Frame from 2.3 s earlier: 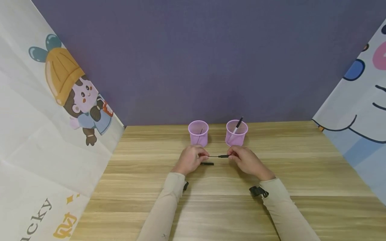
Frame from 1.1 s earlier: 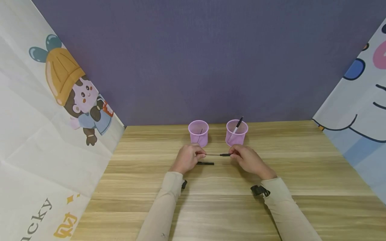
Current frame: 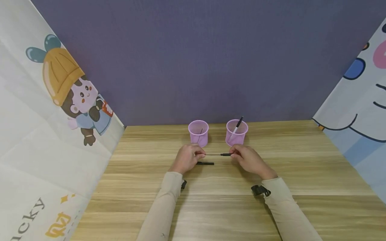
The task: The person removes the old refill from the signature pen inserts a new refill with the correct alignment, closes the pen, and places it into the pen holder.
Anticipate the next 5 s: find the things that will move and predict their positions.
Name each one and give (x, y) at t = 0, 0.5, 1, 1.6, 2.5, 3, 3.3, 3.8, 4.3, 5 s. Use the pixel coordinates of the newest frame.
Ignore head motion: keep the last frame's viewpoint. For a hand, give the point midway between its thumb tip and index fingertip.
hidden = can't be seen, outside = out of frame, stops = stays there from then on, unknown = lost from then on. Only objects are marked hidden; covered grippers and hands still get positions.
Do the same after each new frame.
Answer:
thin pen refill: (212, 155) (214, 149) (214, 148) (208, 148) (206, 147) (205, 148) (205, 148) (202, 151) stops
pen barrel with black grip: (230, 155) (232, 149) (232, 148) (228, 148) stops
left hand: (207, 156) (209, 151) (207, 150) (202, 150) (201, 149) (200, 150) (199, 150) (197, 153) stops
right hand: (233, 156) (235, 149) (235, 149) (231, 148) stops

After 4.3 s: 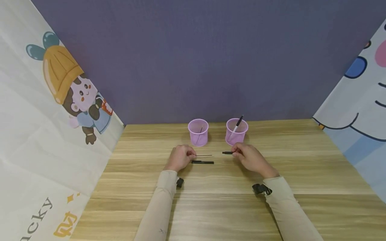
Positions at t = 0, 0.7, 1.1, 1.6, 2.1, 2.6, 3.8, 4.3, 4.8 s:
left hand: (197, 158) (196, 158) (196, 158) (196, 158) (196, 158) (196, 154) (198, 130) (202, 127) (203, 127)

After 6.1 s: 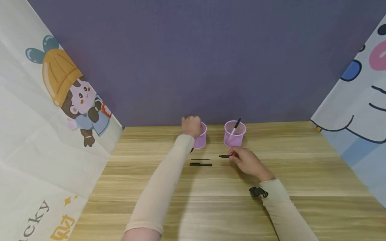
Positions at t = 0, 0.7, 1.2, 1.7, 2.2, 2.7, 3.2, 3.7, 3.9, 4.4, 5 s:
thin pen refill: (197, 137) (195, 131) (192, 136) (192, 134) (193, 145) (196, 150) (200, 154) (200, 155) (201, 156) (203, 157) (205, 158)
left hand: (202, 128) (193, 123) (187, 130) (187, 141) (187, 150) (189, 154) (191, 158) (193, 160) (193, 160) stops

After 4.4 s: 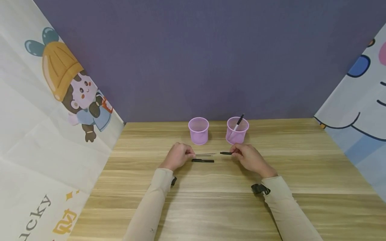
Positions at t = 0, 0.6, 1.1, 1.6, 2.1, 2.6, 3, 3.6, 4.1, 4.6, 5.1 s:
thin pen refill: (206, 154) (207, 154) (208, 155) (208, 155) (208, 155) (208, 155) (211, 152) stops
left hand: (196, 158) (198, 158) (199, 158) (199, 158) (199, 158) (200, 158) (203, 155) (204, 155) (206, 155) stops

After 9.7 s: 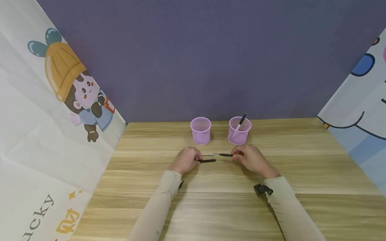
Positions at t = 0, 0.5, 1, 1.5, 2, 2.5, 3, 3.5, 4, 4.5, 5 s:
long black pen cap: (205, 161) (206, 161) (205, 159) (204, 157) (203, 155) (202, 153) (201, 153) (202, 153) stops
left hand: (202, 163) (203, 162) (202, 160) (200, 158) (199, 155) (198, 154) (198, 153) (199, 153) (200, 153) stops

